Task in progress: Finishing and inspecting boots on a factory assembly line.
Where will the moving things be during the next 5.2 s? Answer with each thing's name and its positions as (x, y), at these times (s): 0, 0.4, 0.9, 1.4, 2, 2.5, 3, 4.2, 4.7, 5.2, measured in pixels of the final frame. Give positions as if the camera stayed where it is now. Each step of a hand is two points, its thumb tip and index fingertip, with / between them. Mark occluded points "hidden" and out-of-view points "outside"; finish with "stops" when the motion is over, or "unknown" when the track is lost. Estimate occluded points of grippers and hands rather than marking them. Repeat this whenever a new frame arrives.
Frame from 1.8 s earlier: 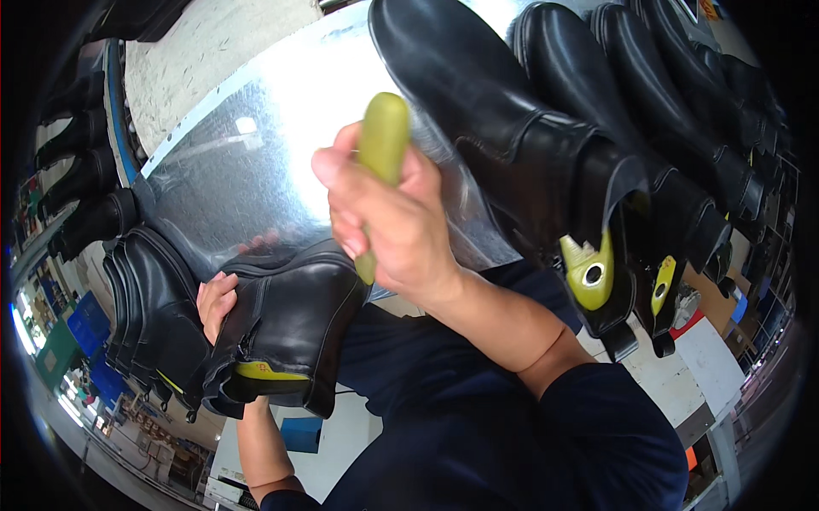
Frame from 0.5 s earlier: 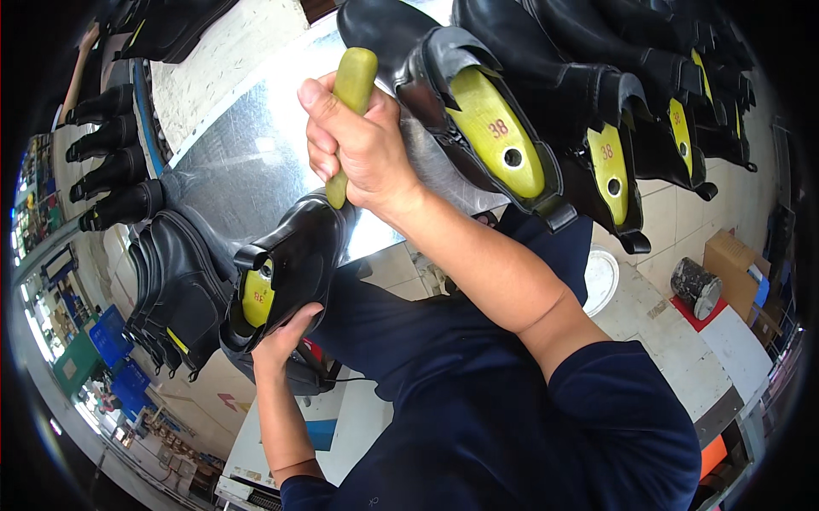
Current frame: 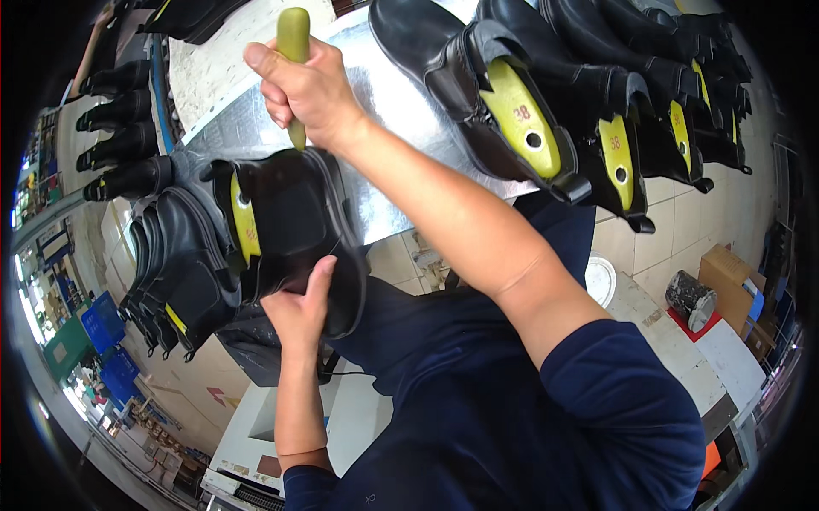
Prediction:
yellow-green stick tool: (294, 70) (334, 99) (442, 206) (479, 252) (352, 313) (379, 212) (386, 199) (456, 277) (405, 83) (387, 143)
black ankle boot: (288, 233) (292, 221) (285, 224) (299, 231) (251, 213) (481, 288) outside hidden hidden hidden
black ankle boot: (192, 268) (192, 268) (192, 268) (192, 268) (192, 268) (192, 268) (192, 268) (192, 268) (191, 271) (294, 283)
left hand: (324, 253)/(295, 240) (327, 217)/(299, 208) (293, 193)/(259, 188) (288, 229)/(225, 236) (380, 312)/(378, 299) (389, 225)/(381, 212) (409, 203)/(397, 205) (457, 290)/(457, 272) (227, 289)/(186, 306) (285, 319)/(270, 297)
right hand: (256, 50)/(270, 64) (281, 97)/(301, 129) (412, 193)/(401, 220) (471, 218)/(447, 209) (277, 266)/(276, 195) (496, 337)/(534, 288) outside (501, 324)/(516, 271) (370, 107)/(369, 101) (362, 136)/(358, 98)

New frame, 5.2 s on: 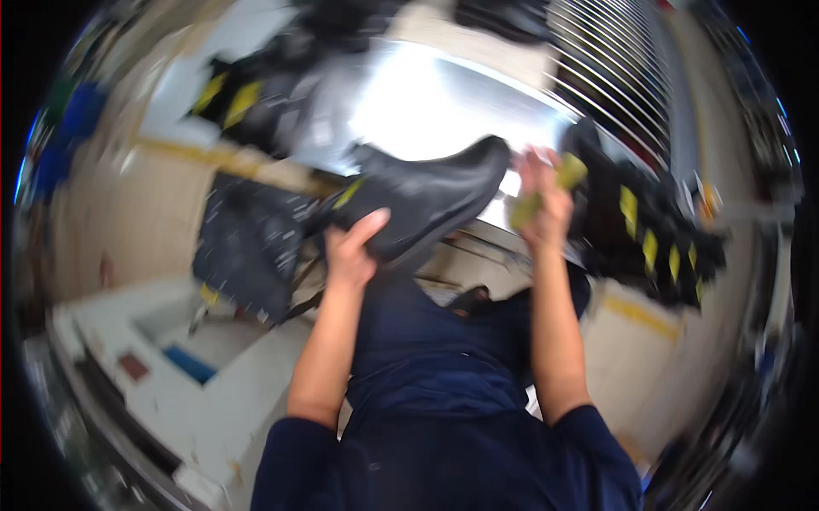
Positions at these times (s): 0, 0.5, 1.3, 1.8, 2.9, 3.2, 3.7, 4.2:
yellow-green stick tool: (548, 190) (560, 205) (563, 206) (551, 203) (556, 205) (558, 202) (502, 231) (575, 196)
black ankle boot: (409, 202) (459, 215) (469, 221) (441, 215) (488, 136) (488, 134) (454, 145) (42, 310)
left hand: (389, 214)/(385, 190) (409, 256)/(399, 214) (411, 262)/(414, 234) (390, 259)/(382, 216) (496, 141)/(483, 71) (489, 147)/(497, 93) (455, 180)/(427, 150) (34, 320)/(41, 333)
right hand: (550, 174)/(552, 156) (558, 191)/(549, 168) (552, 198)/(544, 172) (540, 189)/(533, 170) (556, 184)/(553, 164) (555, 185)/(552, 163) (483, 239)/(479, 216) (562, 177)/(568, 160)

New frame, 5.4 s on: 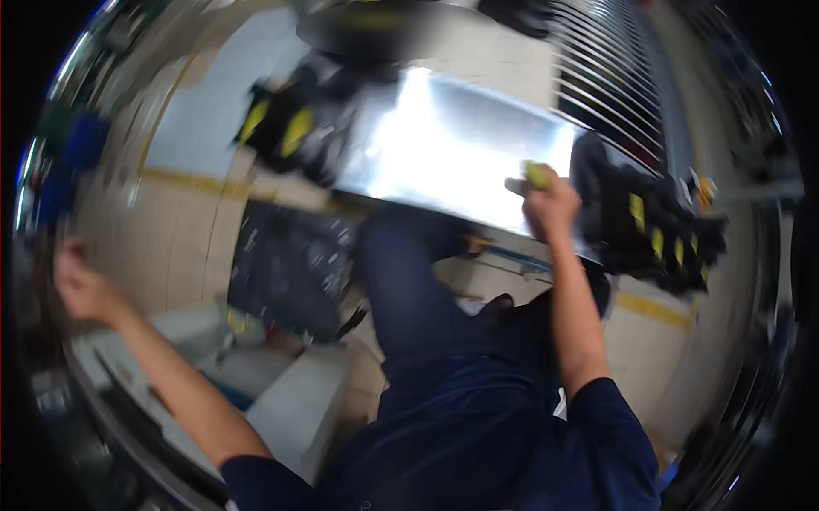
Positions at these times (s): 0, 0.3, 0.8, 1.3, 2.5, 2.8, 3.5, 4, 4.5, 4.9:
yellow-green stick tool: (539, 183) (491, 179) (495, 199) (534, 217) (529, 194) (505, 171) (511, 184) (508, 175) (506, 175) (521, 181)
black ankle boot: (314, 128) (289, 149) (418, 225) (444, 233) (441, 209) (423, 190) (445, 163) (417, 178) (425, 187) (386, 269)
left hand: (70, 266)/(65, 257) (283, 157)/(262, 165) (379, 272)/(346, 242) (379, 283)/(363, 258) (375, 266)/(359, 229) (394, 225)/(373, 217) (387, 106)/(404, 114) (349, 148)/(408, 133) (439, 190)/(401, 137) (408, 284)/(373, 241)
right hand: (529, 182)/(532, 171) (491, 188)/(498, 178) (482, 181)/(464, 189) (509, 235)/(495, 182) (505, 204)/(499, 173) (481, 170)/(477, 157) (499, 172)/(495, 161) (498, 169)/(494, 156) (494, 173)/(493, 159) (503, 177)/(499, 163)

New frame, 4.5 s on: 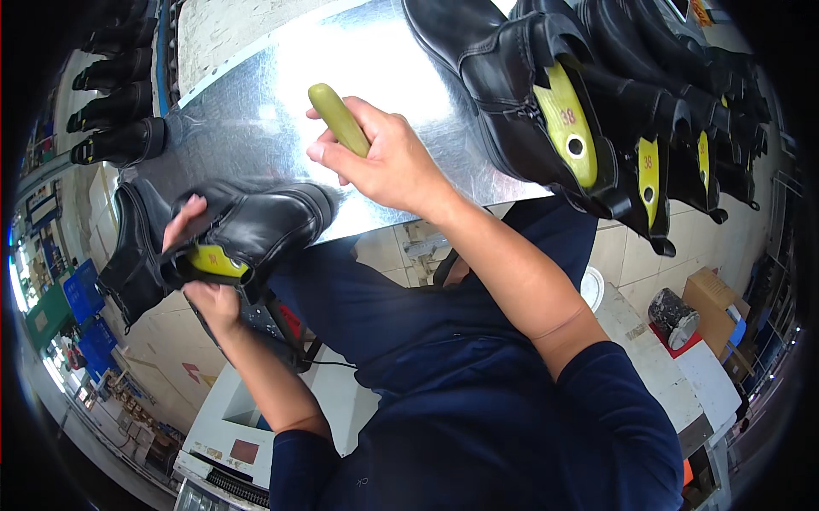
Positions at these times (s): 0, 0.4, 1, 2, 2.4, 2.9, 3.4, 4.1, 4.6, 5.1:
yellow-green stick tool: (346, 130) (367, 133) (269, 153) (269, 135) (282, 134) (372, 142) (333, 266) (397, 84) (404, 84) (409, 84)
black ankle boot: (250, 233) (298, 298) (327, 284) (298, 265) (284, 261) (279, 219) (235, 231) outside hidden hidden
left hand: (231, 276)/(184, 214) (309, 325)/(252, 307) (281, 296)/(258, 286) (313, 289)/(249, 279) (298, 271)/(251, 274) (290, 264)/(248, 237) (254, 273)/(216, 269) outside outside/(254, 509) (135, 412)/(128, 414)
right hand: (314, 153)/(314, 120) (329, 150)/(324, 120) (253, 110)/(241, 136) (226, 124)/(233, 132) (236, 141)/(240, 150) (318, 139)/(315, 136) (310, 264)/(303, 257) (342, 83)/(353, 65) (368, 110)/(364, 80) (423, 84)/(397, 59)

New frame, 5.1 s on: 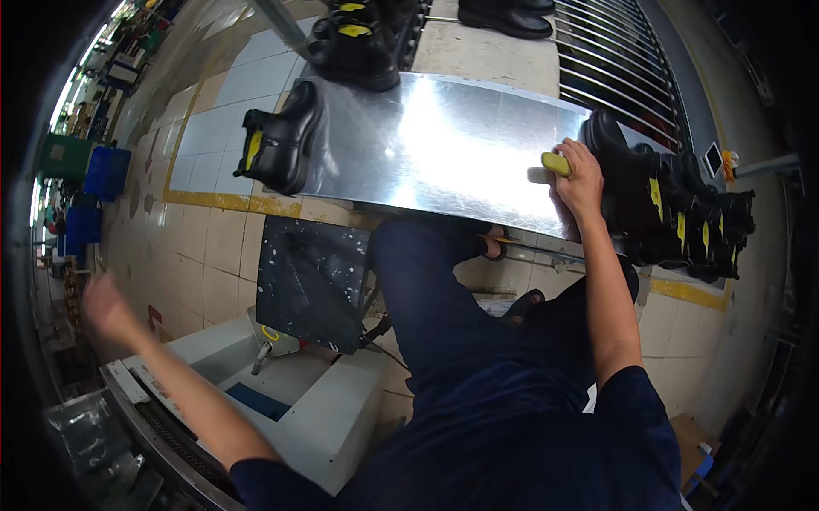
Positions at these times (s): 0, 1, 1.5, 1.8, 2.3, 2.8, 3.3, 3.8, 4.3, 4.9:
yellow-green stick tool: (558, 165) (523, 170) (530, 173) (534, 174) (535, 173) (530, 178) (563, 172) (537, 178) (547, 180) (515, 151)
black ankle boot: (282, 141) (414, 226) (433, 239) (437, 242) (440, 238) (415, 217) (396, 218) (390, 230) (397, 237) (401, 235)
left hand: (113, 283)/(103, 277) (404, 277)/(381, 237) (410, 287)/(404, 267) (412, 286)/(410, 267) (412, 283)/(417, 266) (404, 264)/(364, 227) (289, 202)/(356, 161) (302, 204)/(355, 158) (308, 211)/(361, 158) (310, 219)/(361, 159)
right hand: (565, 168)/(560, 148) (507, 159)/(488, 158) (511, 167)/(497, 169) (514, 169)/(501, 168) (514, 168)/(503, 165) (507, 170)/(496, 167) (556, 148)/(550, 137) (517, 166)/(514, 162) (526, 165)/(527, 163) (491, 145)/(495, 144)

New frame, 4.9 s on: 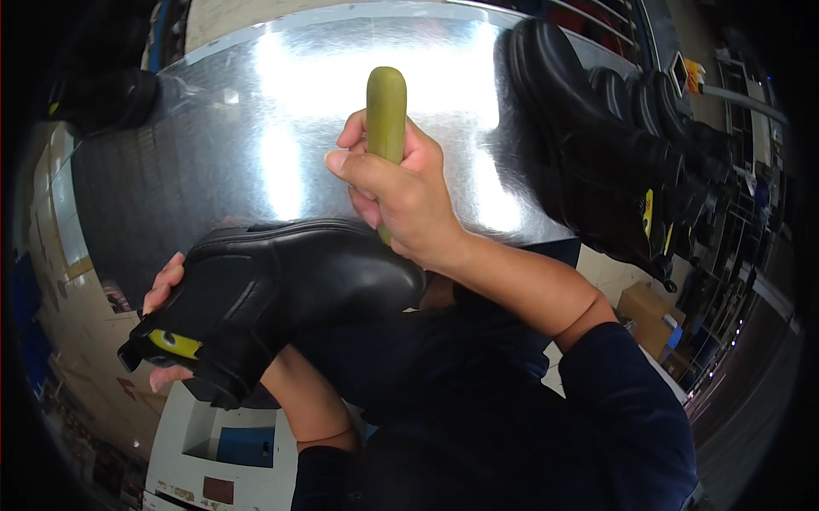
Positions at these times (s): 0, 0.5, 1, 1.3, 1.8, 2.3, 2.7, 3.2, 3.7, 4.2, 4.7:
yellow-green stick tool: (385, 147) outside (444, 176) (436, 164) (420, 153) (424, 154) (449, 161) (456, 181) (452, 197) (240, 228) (482, 158)
black ankle boot: (269, 296) (277, 238) (327, 260) (350, 253) (360, 257) (378, 268) (347, 327) (337, 324) (350, 341) (354, 348) (299, 291)
left hand: (167, 396)/(155, 296) (147, 346)/(157, 274) (283, 350)/(236, 325) (354, 338)/(277, 320) (413, 346)/(288, 304) (209, 368)/(389, 238) (336, 438)/(273, 360) (329, 328)/(290, 323) (322, 337)/(302, 326) (325, 337)/(307, 329) (311, 307)/(254, 292)
right hand: (332, 156)/(344, 140) (313, 71)/(314, 50) (413, 200)/(411, 121) (401, 177)/(398, 104) (386, 171)/(381, 103) (386, 168)/(381, 112) (418, 158)/(409, 125) (447, 128)/(413, 144) (413, 194)/(403, 189) (218, 280)/(244, 262) (439, 109)/(424, 154)

